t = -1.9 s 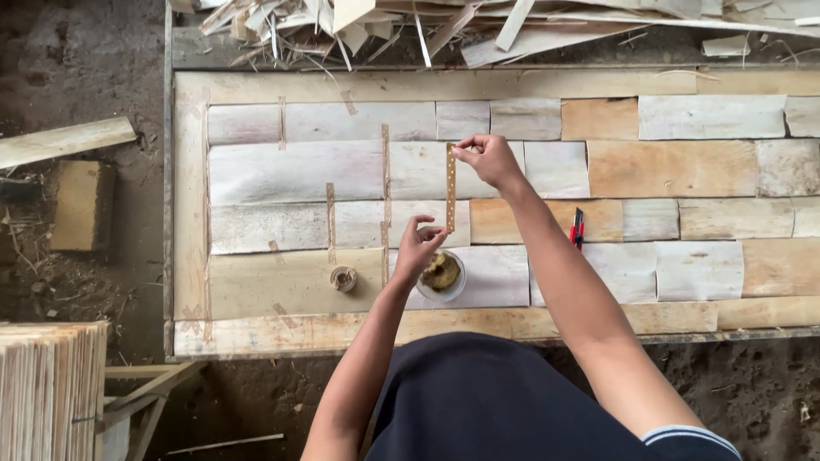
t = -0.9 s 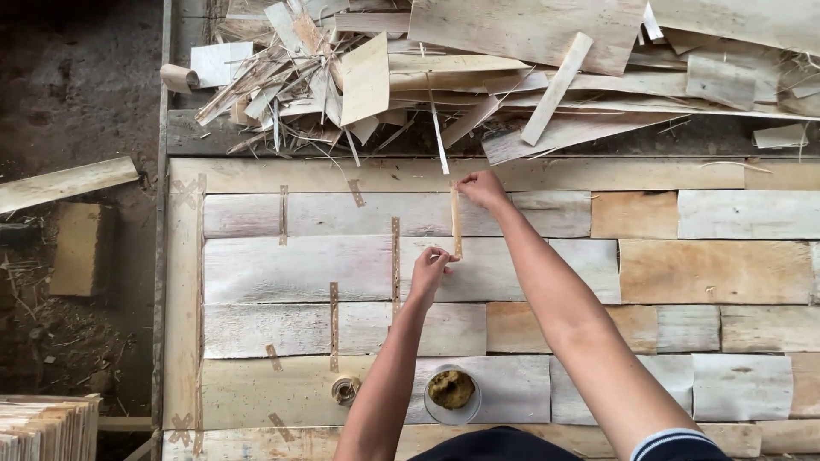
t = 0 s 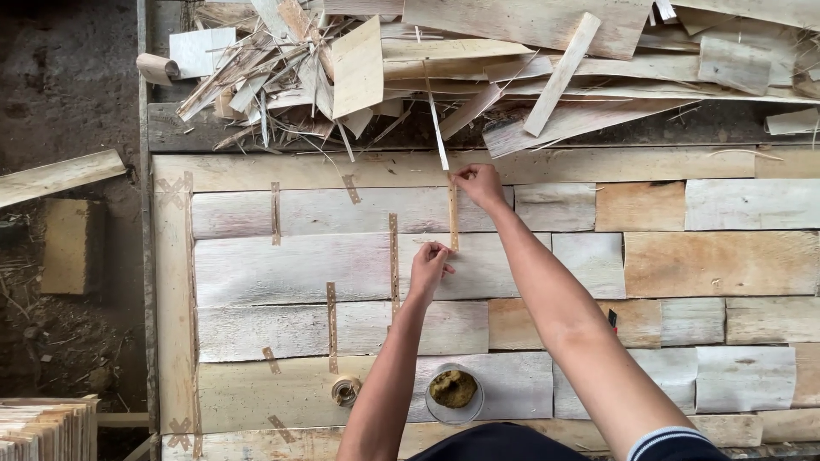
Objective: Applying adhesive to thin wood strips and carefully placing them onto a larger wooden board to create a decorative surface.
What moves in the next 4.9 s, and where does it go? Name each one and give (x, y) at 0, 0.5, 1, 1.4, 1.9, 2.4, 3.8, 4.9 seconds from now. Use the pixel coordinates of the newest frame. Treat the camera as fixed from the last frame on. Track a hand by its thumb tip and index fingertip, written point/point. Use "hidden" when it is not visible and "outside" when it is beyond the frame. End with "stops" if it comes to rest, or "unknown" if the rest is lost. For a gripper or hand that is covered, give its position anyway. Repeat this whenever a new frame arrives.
right hand: (451, 178)/(452, 174) (451, 181)/(453, 176) (453, 180)/(454, 176) (452, 176)/(457, 173) (451, 181)/(459, 175) (447, 185)/(460, 178) (475, 232)/(475, 202) (459, 204)/(474, 205)

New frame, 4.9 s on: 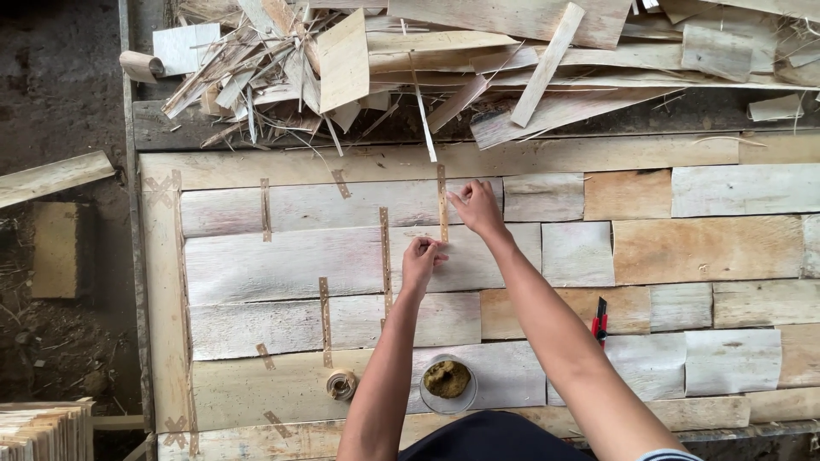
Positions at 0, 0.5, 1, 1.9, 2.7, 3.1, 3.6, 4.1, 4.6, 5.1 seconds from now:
left hand: (434, 244)/(434, 243) (434, 243)/(433, 242) (434, 243)/(433, 242) (434, 242)/(434, 241) (434, 243)/(433, 241) (432, 242)/(432, 242) (433, 242)/(433, 242) (433, 250)/(438, 247) (449, 268)/(445, 233) (452, 246)/(450, 228)
right hand: (447, 197)/(463, 197) (440, 199)/(463, 195) (438, 201)/(463, 193) (440, 206)/(465, 192) (440, 211)/(466, 192) (438, 217)/(463, 191) (441, 230)/(463, 192) (441, 236)/(459, 192) (444, 219)/(460, 197) (445, 211)/(462, 198)

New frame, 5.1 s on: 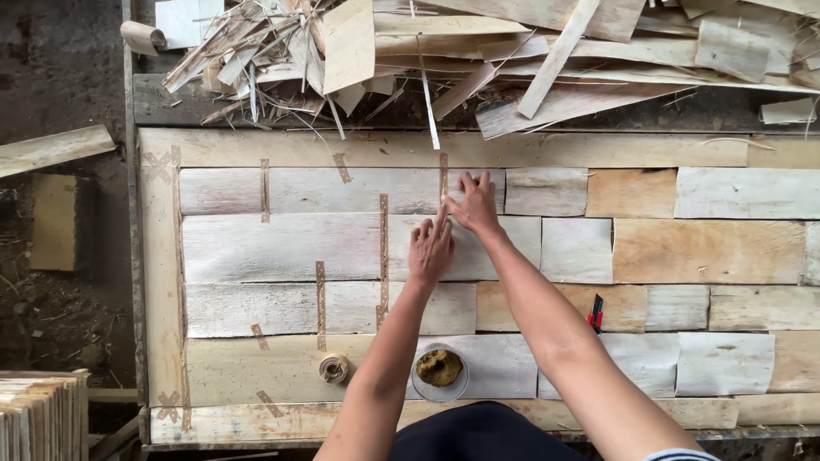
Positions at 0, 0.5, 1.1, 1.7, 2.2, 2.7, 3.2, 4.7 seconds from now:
left hand: (450, 237)/(448, 219) (443, 236)/(444, 206) (446, 236)/(443, 203) (445, 240)/(443, 205) (445, 240)/(445, 206) (445, 245)/(444, 218) (446, 242)/(440, 214) (442, 200)/(447, 191)
right hand: (444, 201)/(462, 189) (446, 197)/(462, 188) (441, 202)/(460, 190) (443, 171)/(456, 184) (445, 171)/(453, 182) (431, 212)/(440, 191) (422, 213)/(438, 181) (501, 287)/(495, 278)

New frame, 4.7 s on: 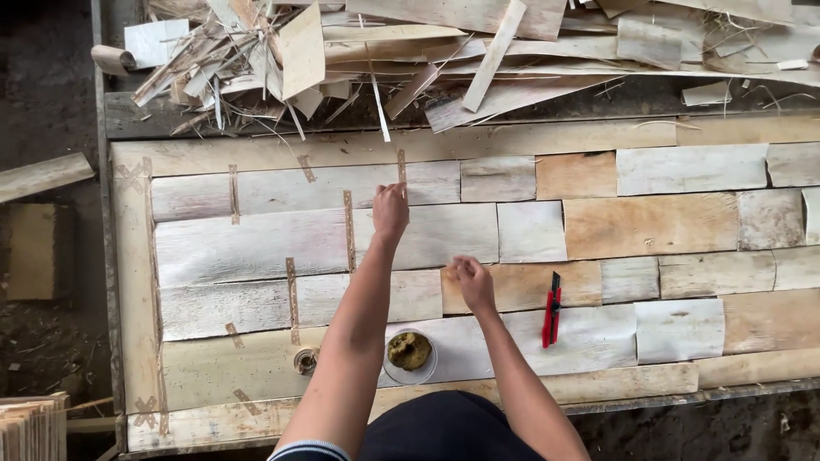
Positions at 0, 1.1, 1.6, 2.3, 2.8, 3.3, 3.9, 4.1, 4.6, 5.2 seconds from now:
left hand: (402, 192)/(406, 184) (325, 315)/(327, 307) (408, 302)/(416, 288) (430, 307)/(433, 277) (429, 307)/(434, 275) (431, 308)/(433, 273) (434, 308)/(432, 275) (433, 306)/(432, 275) (433, 305)/(431, 273) (424, 294)/(426, 285)
right hand: (459, 266)/(453, 259) (448, 312)/(448, 303) (457, 312)/(460, 276) (452, 320)/(444, 272) (452, 317)/(444, 270) (454, 317)/(449, 269) (450, 317)/(443, 272) (446, 316)/(439, 270) (445, 315)/(438, 268) (442, 312)/(440, 302)

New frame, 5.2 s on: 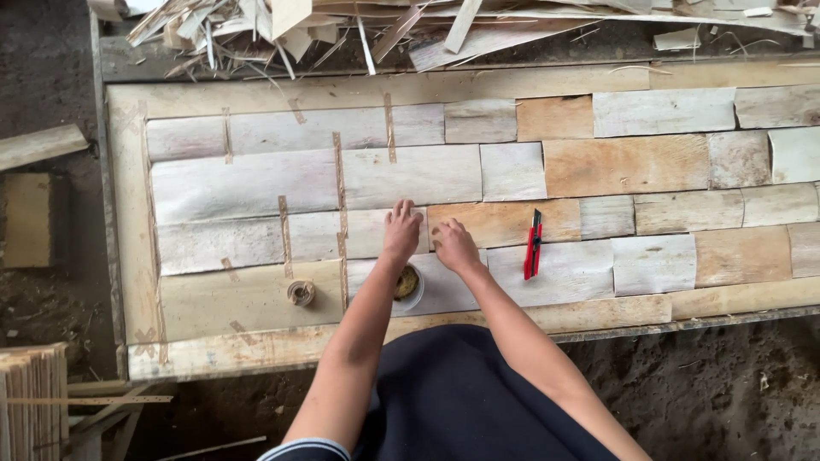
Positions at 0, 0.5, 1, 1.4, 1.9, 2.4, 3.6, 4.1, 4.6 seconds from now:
roll of brown tape: (301, 293) (301, 293) (302, 292) (311, 284) (330, 285) (350, 284) (405, 287) (421, 285) (427, 288)
clear bowl with sponge: (406, 284) (406, 284) (399, 282) (377, 272) stops
left hand: (418, 231)/(419, 222) (336, 249)/(330, 258) (316, 308)/(302, 275) (326, 295)/(312, 265) (346, 297)/(336, 263) (362, 297)/(356, 262) (417, 295)/(404, 268) (424, 282)/(428, 268) (433, 290)/(436, 270)
right hand: (434, 243)/(433, 234) (425, 259)/(424, 264) (417, 273)/(417, 267) (399, 277)/(402, 270) (340, 295)/(342, 270) (353, 298)/(356, 277) (414, 289)/(417, 280) (441, 267)/(444, 249) (442, 274)/(446, 246)

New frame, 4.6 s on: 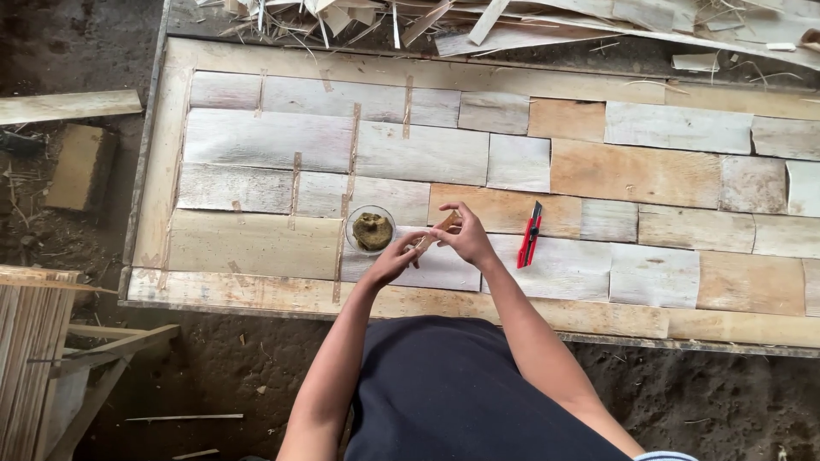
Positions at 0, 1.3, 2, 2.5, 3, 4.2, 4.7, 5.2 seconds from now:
roll of brown tape: (418, 246) (421, 241) (422, 244) (423, 244) (439, 239) (463, 234) (507, 235) (510, 247)
left hand: (423, 249)/(429, 233) (430, 246)/(434, 233) (434, 246)/(430, 238) (432, 244)/(435, 236) (449, 242)/(449, 231) (469, 240)/(471, 223) (512, 248)/(519, 225) (513, 261)/(522, 240)
right hand: (433, 232)/(442, 207) (429, 241)/(433, 225) (437, 235)/(439, 228) (430, 238)/(434, 232) (452, 231)/(454, 225) (475, 230)/(476, 228) (521, 234)/(525, 231) (523, 243)/(526, 243)

